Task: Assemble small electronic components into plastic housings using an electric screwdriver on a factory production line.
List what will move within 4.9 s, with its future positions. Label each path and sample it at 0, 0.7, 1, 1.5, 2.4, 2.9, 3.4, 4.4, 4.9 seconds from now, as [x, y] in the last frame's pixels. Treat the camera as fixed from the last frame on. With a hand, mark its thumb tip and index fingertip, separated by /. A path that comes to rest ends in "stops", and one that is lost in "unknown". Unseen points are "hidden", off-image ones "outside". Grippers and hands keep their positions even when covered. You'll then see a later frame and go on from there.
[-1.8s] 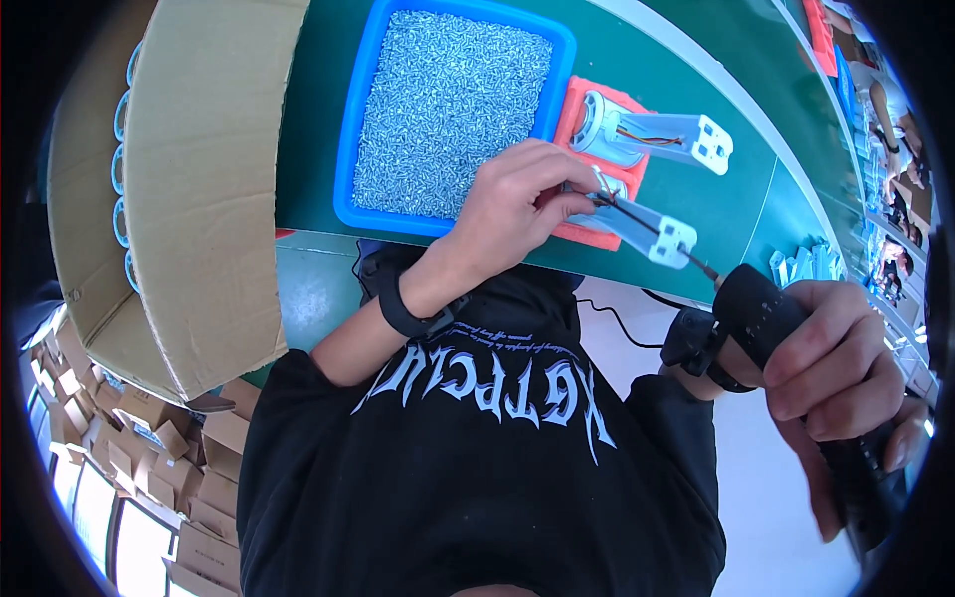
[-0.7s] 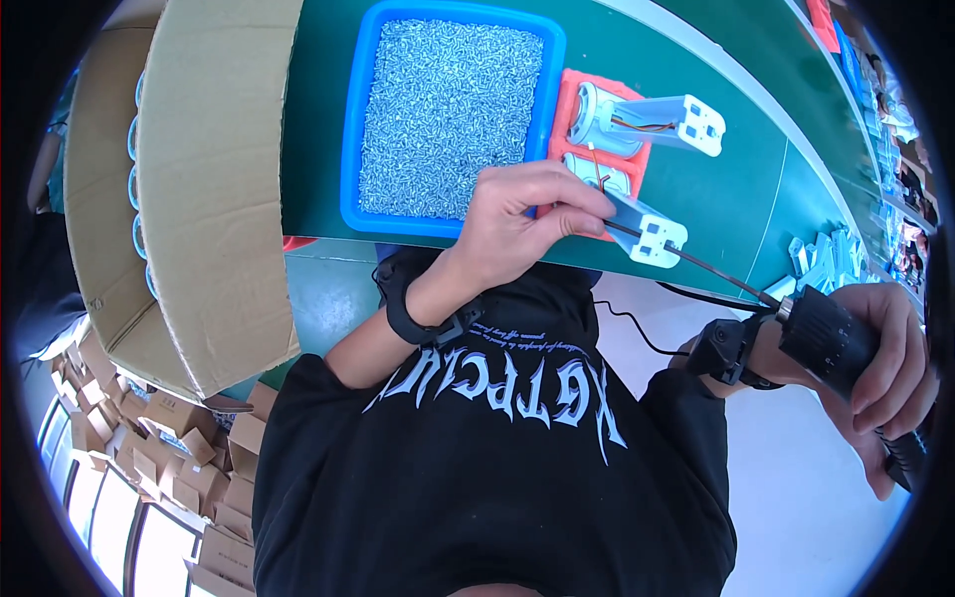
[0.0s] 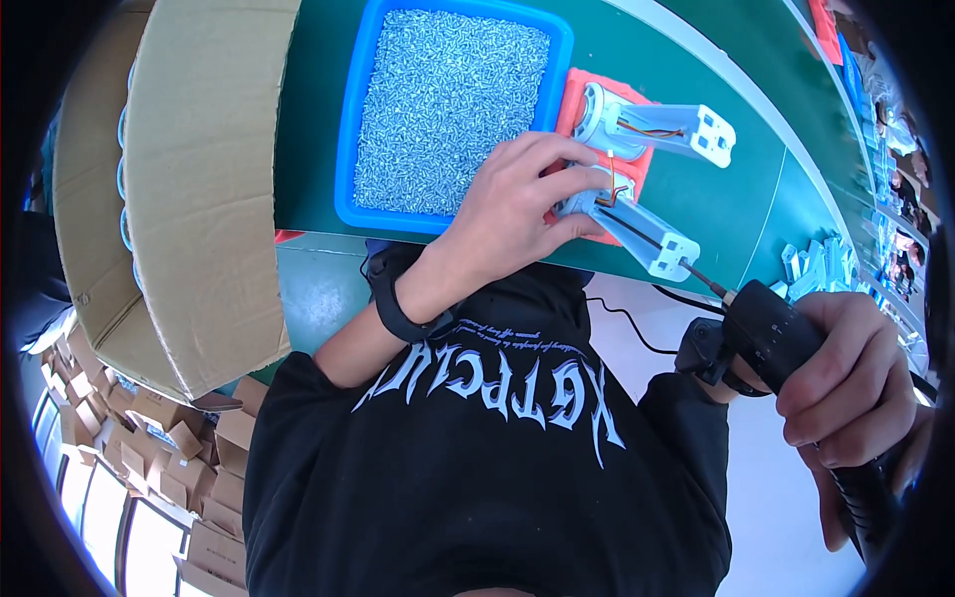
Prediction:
black electric screwdriver: [806, 381] [799, 379] [858, 412] [911, 364] [880, 288] [875, 299] [872, 305] [866, 290] [859, 280]
left hand: [585, 223]/[603, 187] [580, 222]/[599, 188] [582, 222]/[597, 184] [492, 192]/[492, 174] [523, 116]/[533, 104] [620, 148]/[636, 133] [624, 150]/[644, 138] [506, 166]/[506, 157] [517, 141]/[525, 130]
right hand: [795, 520]/[834, 471] [806, 520]/[857, 484] unknown

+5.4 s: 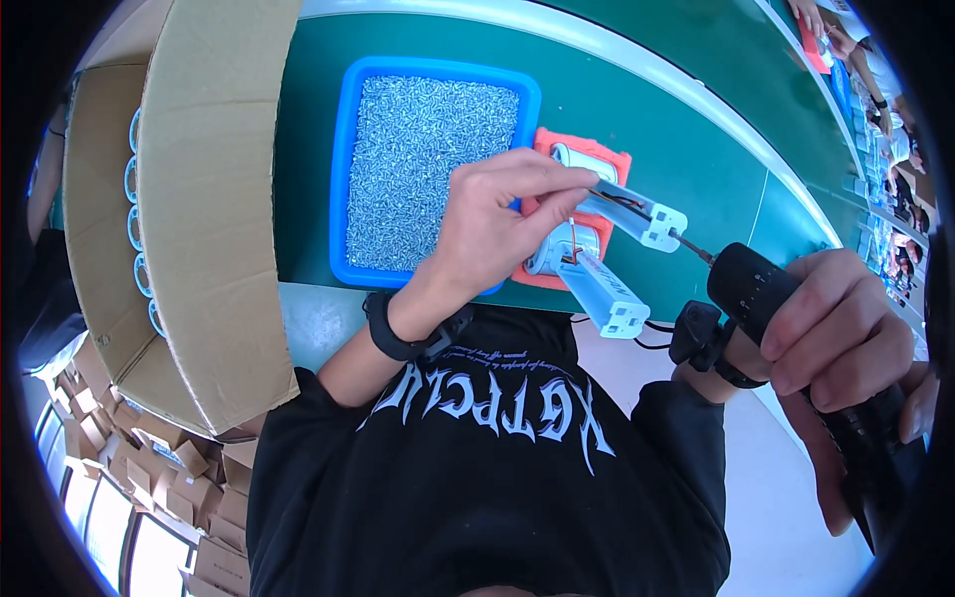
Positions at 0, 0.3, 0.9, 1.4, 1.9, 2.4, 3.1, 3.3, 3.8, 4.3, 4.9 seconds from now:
black electric screwdriver: [798, 340] [798, 327] [832, 330] [833, 327] [828, 329] [800, 326] [795, 316] [799, 305] [827, 322] [839, 318] [841, 325]
left hand: [574, 200]/[588, 183] [579, 191]/[593, 173] [569, 186]/[580, 176] [569, 206]/[582, 197] [555, 198]/[571, 179] [481, 217]/[484, 202] [564, 185]/[574, 162] [569, 187]/[580, 164] [567, 188]/[572, 164] [573, 198]/[586, 189] [569, 189]/[601, 190]
right hand: [794, 485]/[899, 421] [690, 586]/[817, 559] [855, 501]/[896, 426] [873, 476]/[912, 401] [867, 494]/[914, 411] [809, 528]/[897, 453] unknown

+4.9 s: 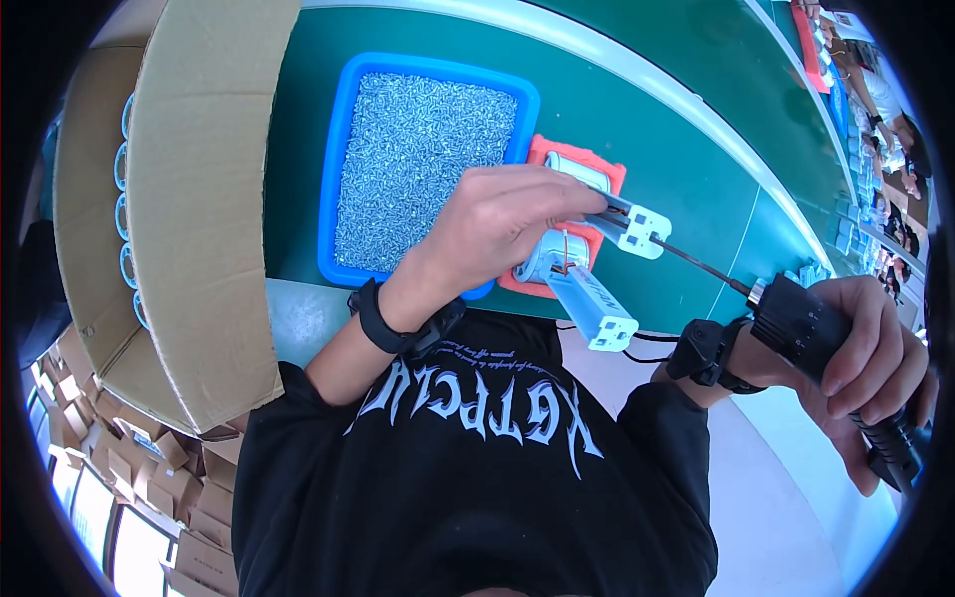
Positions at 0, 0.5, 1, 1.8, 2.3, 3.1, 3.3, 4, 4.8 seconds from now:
black electric screwdriver: [825, 346] [794, 369] [785, 364] [781, 353] [870, 353] [623, 193] [617, 190] [605, 206] [695, 185]
left hand: [561, 196]/[593, 200] [565, 222]/[591, 182] [565, 223]/[593, 183] [562, 224]/[590, 185] [551, 214]/[568, 169] unknown
right hand: [859, 493]/[906, 426] [810, 519]/[884, 461] [789, 528]/[851, 468] [806, 509]/[868, 449] unknown

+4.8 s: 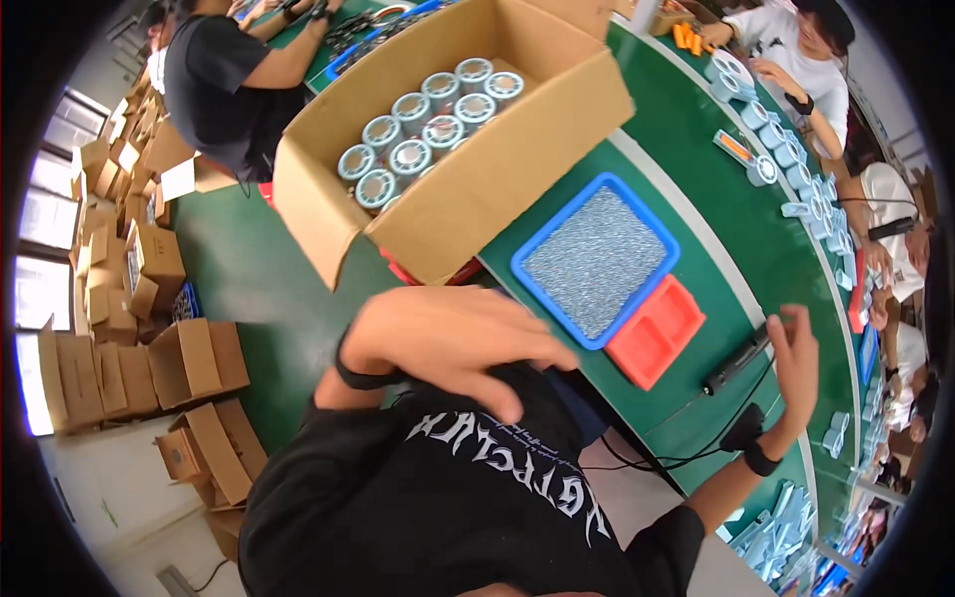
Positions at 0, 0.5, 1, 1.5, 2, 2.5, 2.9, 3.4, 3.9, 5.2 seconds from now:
light blue cylindrical motor housing: [504, 87] [504, 87] [505, 89] [596, 167] [714, 317] [667, 313] [672, 313] [681, 322] [681, 322] [674, 313]
light blue cylindrical motor housing: [473, 72] [473, 72] [479, 81] [550, 194] [637, 389] [642, 359] [641, 352] [654, 367] [639, 349] [653, 345]
light blue plastic handle shell: hidden hidden hidden hidden hidden [737, 504] [737, 504] [718, 516] [706, 523] [693, 349]
light blue plastic handle shell: hidden hidden hidden hidden hidden [736, 521] [736, 521] [716, 529] [703, 534] [725, 308]
left hand: [513, 421]/[569, 362] [351, 5]/outside [474, 100]/[491, 83] outside [611, 407]/[665, 381] [621, 368]/[665, 341] [621, 365]/[650, 337] [627, 379]/[661, 355] [611, 367]/[644, 340] [659, 309]/[681, 291]
right hand: [772, 321]/[780, 315] [522, 77]/[519, 44] [512, 122]/[513, 88] outside [700, 334]/[718, 267] [652, 333]/[672, 291] [656, 332]/[678, 296] [808, 411]/[825, 404] [721, 504]/[720, 523] [686, 345]/[720, 319]

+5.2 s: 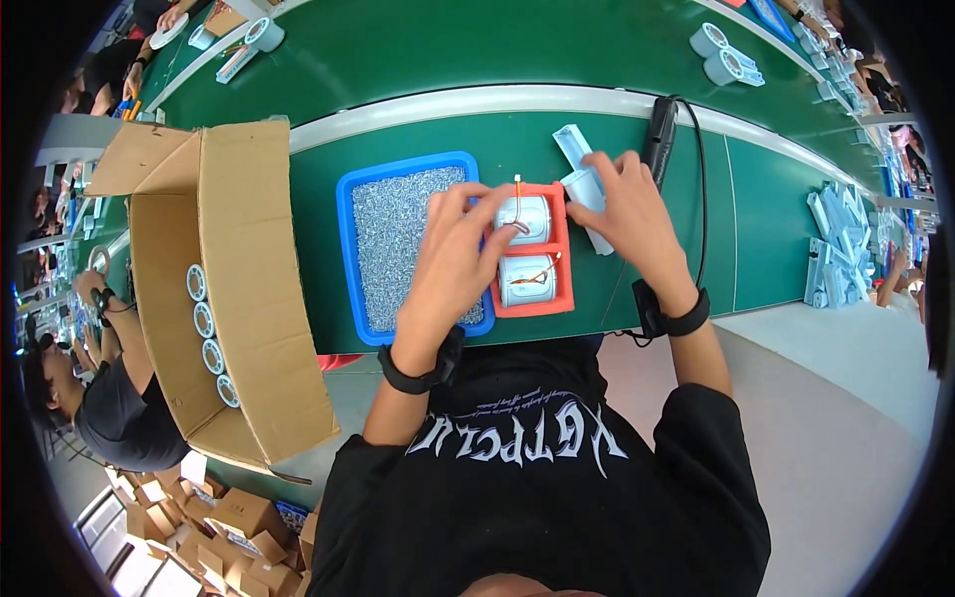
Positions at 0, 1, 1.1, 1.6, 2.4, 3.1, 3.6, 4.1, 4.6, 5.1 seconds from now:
light blue plastic handle shell: [591, 206] [621, 190] [629, 193] [592, 234] [538, 216] [509, 226] [537, 223] stops
light blue plastic handle shell: [573, 149] [569, 158] [569, 158] [569, 158] [569, 158] [569, 158] [569, 158] [642, 268] [580, 311] [584, 303]
left hand: [505, 231]/[507, 192] [531, 223]/[544, 205] [535, 223]/[546, 202] [535, 232]/[548, 214] [520, 243]/[514, 193] [524, 241]/[516, 192] [501, 262]/[490, 219] [547, 295]/[551, 278] [543, 291]/[545, 283] [537, 294]/[546, 283]
right hand: [580, 210]/[587, 152] [639, 212]/[602, 177] [606, 231]/[602, 187] [571, 259]/[574, 202] [556, 239]/[539, 206] [552, 238]/[528, 206] [582, 179]/[590, 147] [647, 270]/[642, 223] [569, 319]/[575, 271] [566, 325]/[581, 269]

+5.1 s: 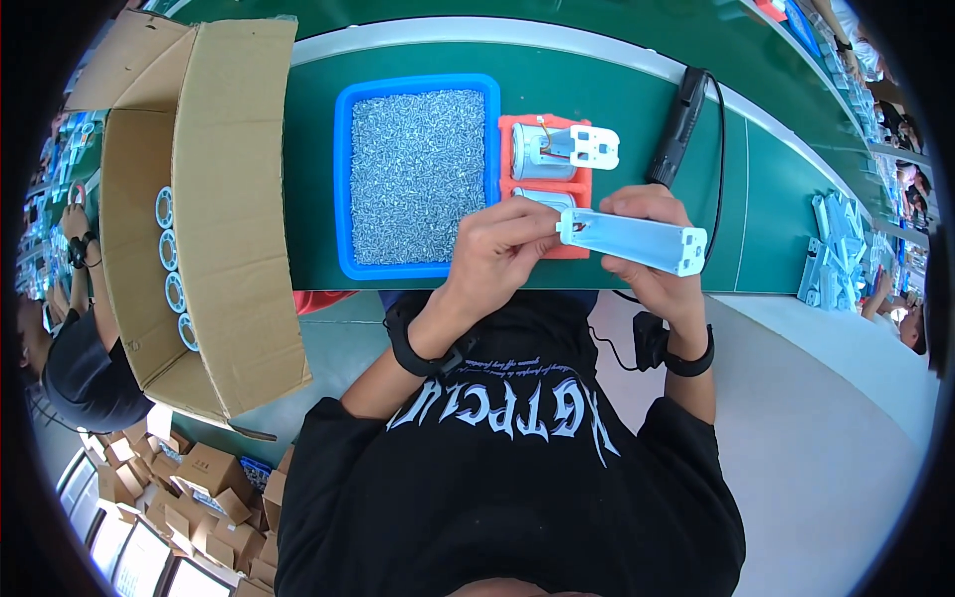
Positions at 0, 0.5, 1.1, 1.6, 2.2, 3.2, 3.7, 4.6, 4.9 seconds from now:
black electric screwdriver: [679, 130] [679, 130] [679, 130] [679, 130] [771, 158] [855, 314] [834, 296] [740, 301] [729, 297]
light blue plastic handle shell: [633, 239] [568, 233] stops
left hand: [549, 237]/[563, 225] [533, 246]/[537, 192] [531, 250]/[533, 200] [528, 256]/[527, 198] [463, 211]/[466, 203] [518, 225]/[525, 214] [556, 245]/[562, 232] [465, 221]/[473, 211] [468, 210]/[482, 197]
right hand: [585, 272]/[610, 211] [554, 249]/[559, 208] [582, 246]/[571, 210] [593, 223]/[599, 177] [773, 154]/[762, 112] unknown

